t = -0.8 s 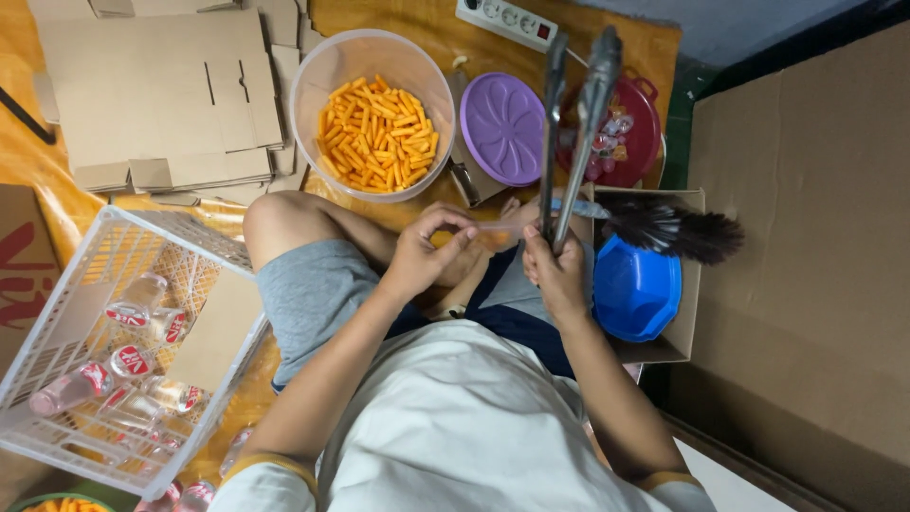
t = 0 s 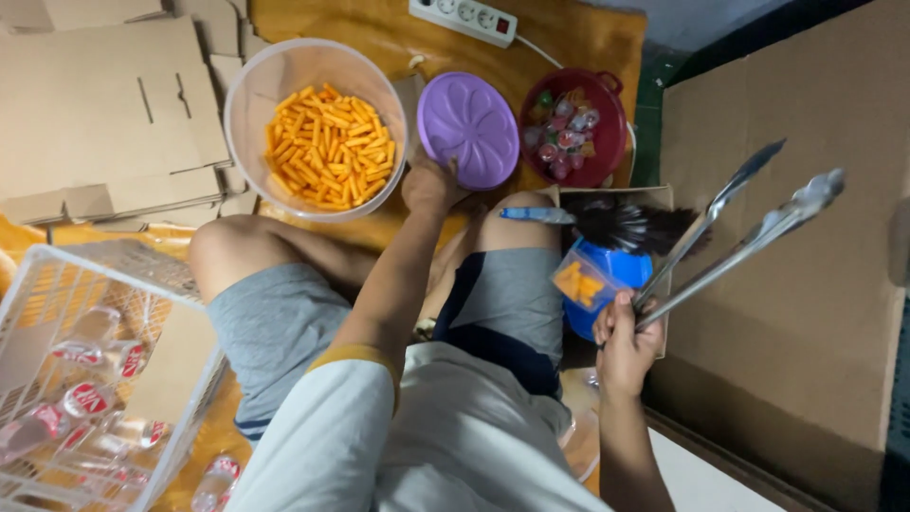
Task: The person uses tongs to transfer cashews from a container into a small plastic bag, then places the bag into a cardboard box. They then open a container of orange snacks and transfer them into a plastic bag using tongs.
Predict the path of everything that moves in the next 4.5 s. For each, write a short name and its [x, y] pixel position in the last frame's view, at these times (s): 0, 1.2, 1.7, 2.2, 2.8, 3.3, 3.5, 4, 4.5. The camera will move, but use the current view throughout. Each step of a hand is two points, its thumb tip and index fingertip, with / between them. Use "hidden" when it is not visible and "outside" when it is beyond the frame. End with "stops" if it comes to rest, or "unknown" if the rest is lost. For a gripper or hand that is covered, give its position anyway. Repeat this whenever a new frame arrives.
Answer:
metal tongs: [718, 245] [688, 206] [645, 186] [563, 158] [596, 178] [642, 198] [652, 192] [461, 110] [454, 114]
round purple lid: [468, 131] [308, 117] [316, 125] stops
small plastic bag of orange snacks: [583, 280] [566, 249] [524, 244] [476, 252] [497, 276] [529, 281] [482, 249] [399, 224] [403, 225]
left hand: [453, 158]/[426, 167] [248, 167]/[245, 179] [280, 188]/[267, 207] [461, 244]/[467, 237] [499, 244]/[501, 246] [525, 263]/[530, 261] [460, 231]/[464, 229] [394, 221]/[384, 231] [395, 221]/[388, 227]
right hand: [625, 294]/[623, 303] [600, 264]/[598, 273] [563, 254]/[561, 264] [507, 245]/[509, 284] [542, 248]/[541, 264] [577, 267]/[574, 268] [583, 262]/[581, 265] [439, 202]/[466, 188] [447, 178]/[466, 170]

